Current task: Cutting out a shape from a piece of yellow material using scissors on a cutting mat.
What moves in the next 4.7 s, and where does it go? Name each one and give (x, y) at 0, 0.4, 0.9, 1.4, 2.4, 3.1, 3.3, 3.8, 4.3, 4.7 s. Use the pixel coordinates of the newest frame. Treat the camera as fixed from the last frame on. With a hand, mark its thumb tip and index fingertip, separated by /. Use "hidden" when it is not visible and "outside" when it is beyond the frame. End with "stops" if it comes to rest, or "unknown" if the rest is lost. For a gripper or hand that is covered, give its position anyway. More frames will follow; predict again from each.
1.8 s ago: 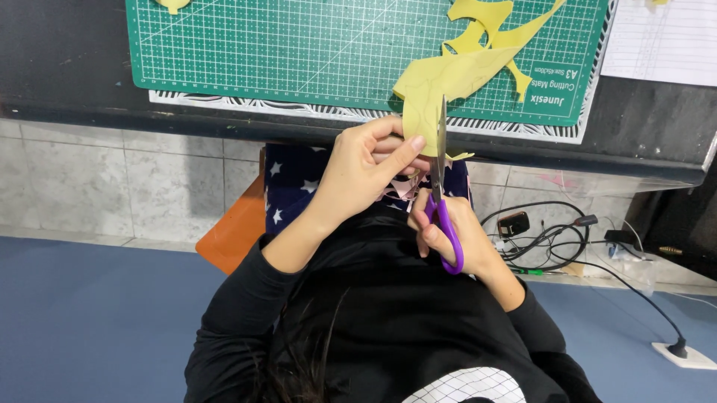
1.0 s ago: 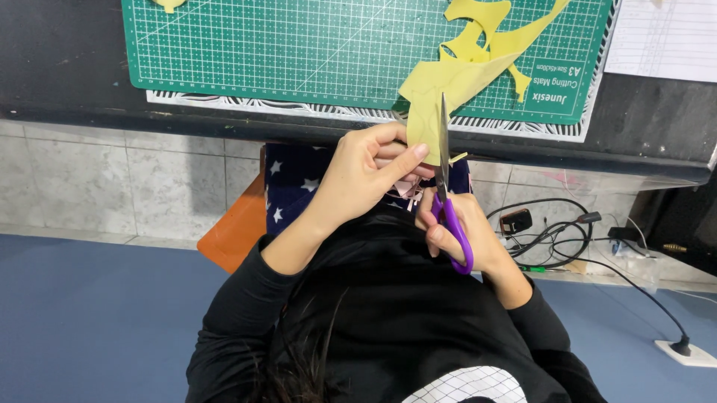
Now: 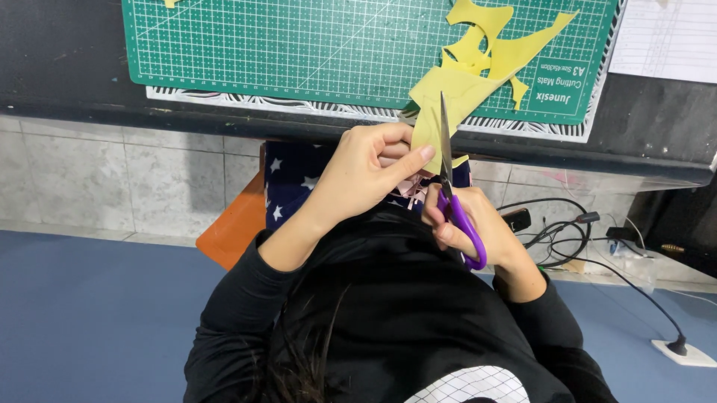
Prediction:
yellow sheet with cut-out holes: (466, 85) (468, 88) (468, 93) (466, 97) (468, 101) (472, 101) stops
left hand: (425, 152)/(427, 156) (422, 151)/(427, 158) (423, 156)/(428, 162) (422, 158)/(428, 163) (429, 142)/(431, 145) (436, 152)/(437, 152) (436, 152)/(437, 152) (436, 152)/(437, 151) (445, 141)/(444, 135) (443, 143)/(442, 140)
right hand: (433, 234)/(441, 228) (436, 237)/(445, 230) (437, 235)/(451, 226) (434, 233)/(455, 229) (440, 238)/(445, 226) (433, 235)/(426, 221) (431, 233)/(431, 223) (426, 232)/(436, 229) (438, 229)/(421, 210) (441, 231)/(426, 208)

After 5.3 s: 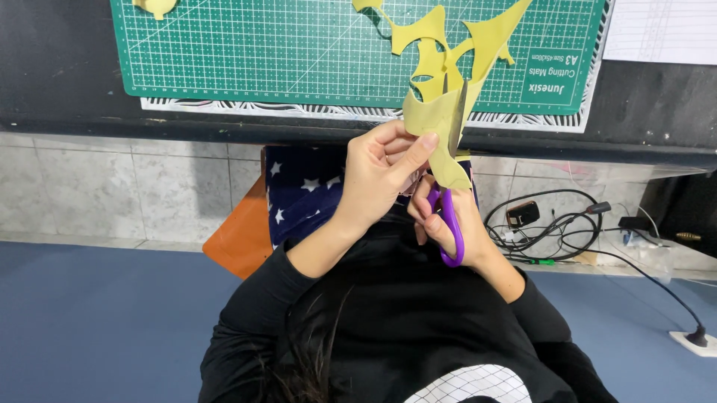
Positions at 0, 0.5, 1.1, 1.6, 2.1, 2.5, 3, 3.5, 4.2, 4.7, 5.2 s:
purple-handled scissors: (449, 175) (452, 172) (451, 172) (455, 174) (451, 174) (446, 166) (439, 188) (456, 171) (464, 171) stops
yellow sheet with cut-out holes: (457, 94) (459, 95) (463, 103) (463, 107) (462, 106) (459, 100) (439, 112) (443, 125) stops
left hand: (432, 142)/(431, 133) (431, 146)/(431, 142) (430, 152)/(430, 147) (429, 152)/(429, 148) (429, 148)/(428, 146) (424, 139)/(431, 136) (400, 120)/(410, 116) (407, 139)/(411, 141) (406, 141)/(410, 138) (408, 147)/(413, 141) (413, 145)/(416, 144)
right hand: (425, 224)/(421, 216) (436, 223)/(430, 215) (440, 221)/(433, 216) (440, 223)/(446, 224) (429, 223)/(443, 223) (410, 214)/(428, 210) (429, 254)/(434, 233) (460, 243)/(470, 220) (462, 243)/(494, 217) (465, 249)/(481, 217) (457, 240)/(488, 216)

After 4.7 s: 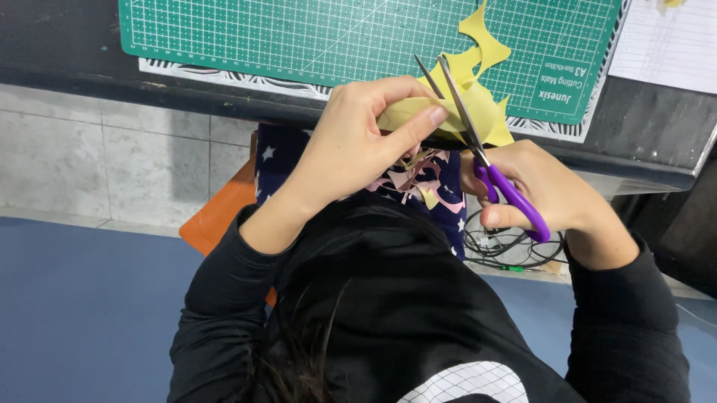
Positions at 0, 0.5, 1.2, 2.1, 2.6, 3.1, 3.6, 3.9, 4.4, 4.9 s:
purple-handled scissors: (478, 152) (479, 150) (459, 151) (458, 152) (460, 146) (476, 129) (472, 125) (462, 143) (474, 135) (476, 137)
yellow sheet with cut-out holes: (475, 101) (478, 98) (498, 108) (507, 109) (509, 110) (513, 99) (510, 90) (493, 81) stops
small yellow cut-out piece: hidden hidden hidden hidden hidden hidden hidden (431, 42) (451, 47) (457, 44)
left hand: (439, 118)/(442, 114) (445, 115)/(444, 117) (449, 125)/(451, 126) (453, 124)/(461, 127) (451, 118)/(458, 124) (462, 124)/(458, 104) (464, 106)/(461, 97) (450, 85)/(452, 80) (459, 92)/(456, 89) (461, 87)/(450, 97)
right hand: (483, 229)/(493, 201) (472, 221)/(499, 202) (440, 210)/(429, 193) (440, 201)/(424, 195) (434, 200)/(430, 198) (443, 184)/(436, 181) (413, 186)/(428, 171) (432, 210)/(434, 193) (465, 211)/(451, 190) (456, 211)/(455, 196)

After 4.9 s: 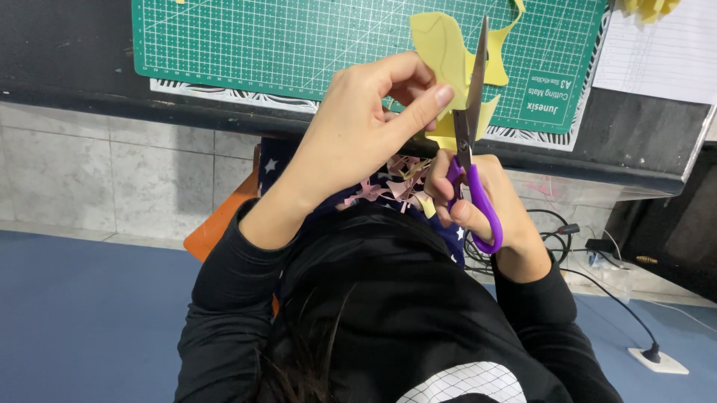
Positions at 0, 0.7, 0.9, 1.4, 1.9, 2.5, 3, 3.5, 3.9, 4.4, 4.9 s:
small yellow cut-out piece: (444, 58) (462, 56) (463, 54) (462, 52) (473, 60) (474, 66) (477, 78) (472, 82) (469, 81) (466, 70) (470, 95)
left hand: (448, 97)/(439, 106) (458, 107)/(450, 112) (458, 105)/(450, 110) (454, 102)/(447, 107) (459, 106)/(457, 107) (455, 106)/(454, 109) (459, 110)/(458, 108) (456, 113)/(456, 112) (454, 102)/(453, 99) (452, 97)/(454, 93) (459, 119)/(457, 120)
right hand: (448, 212)/(448, 200) (448, 211)/(448, 191) (447, 209)/(451, 192) (443, 206)/(456, 199) (449, 209)/(452, 192) (448, 216)/(465, 200) (456, 216)/(468, 194) (452, 216)/(476, 198) (441, 210)/(468, 195) (437, 223)/(448, 207) (437, 215)/(443, 187)

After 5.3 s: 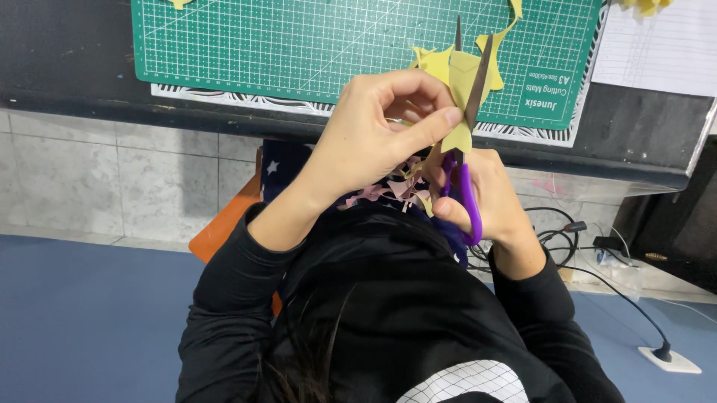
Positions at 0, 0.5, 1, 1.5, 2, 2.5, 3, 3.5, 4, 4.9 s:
purple-handled scissors: (463, 139) (463, 140) (464, 136) (463, 133) (462, 132) (466, 130) (467, 132) (469, 137) (468, 137) (569, 100)
small yellow cut-out piece: (462, 96) (464, 102) (464, 99) (467, 95) (465, 92) (465, 101) (458, 103) (456, 110) (453, 106) (428, 111)
left hand: (452, 121)/(450, 122) (457, 99)/(453, 99) (460, 101)/(455, 95) (461, 106)/(461, 96) (458, 104)/(453, 99) (459, 107)/(453, 106) (455, 106)/(449, 105) (452, 115)/(444, 113) (449, 114)/(440, 112) (431, 124)/(423, 122)
right hand: (430, 208)/(444, 191) (428, 204)/(440, 192) (427, 198)/(441, 191) (439, 203)/(431, 185) (439, 195)/(436, 187) (446, 201)/(436, 181) (442, 199)/(447, 192) (448, 205)/(447, 195) (443, 199)/(454, 196) (513, 140)/(510, 146)

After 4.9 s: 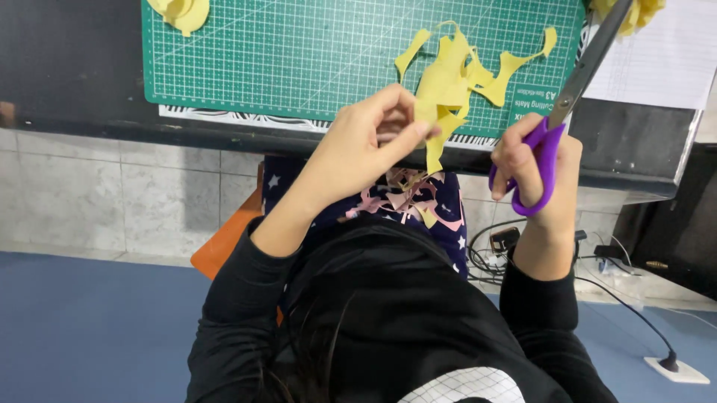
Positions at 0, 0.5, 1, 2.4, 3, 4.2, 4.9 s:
purple-handled scissors: (563, 105) (521, 106) (462, 178) (460, 174) (457, 175) (439, 182) (458, 199)
small yellow cut-out piece: (425, 116) (434, 141) (428, 136) (422, 140) (422, 147) (433, 164) (262, 49)
left hand: (428, 129)/(420, 127) (437, 145)/(442, 143) (435, 139)/(437, 139) (442, 146)/(443, 148) (443, 146)/(445, 146) (424, 158)/(426, 155) (260, 50)/(258, 56)
right hand: (509, 144)/(506, 150) (457, 145)/(462, 142) (446, 249)/(445, 214) (437, 239)/(453, 217) (436, 240)/(443, 218) (403, 232)/(417, 225) (422, 251)/(434, 236)

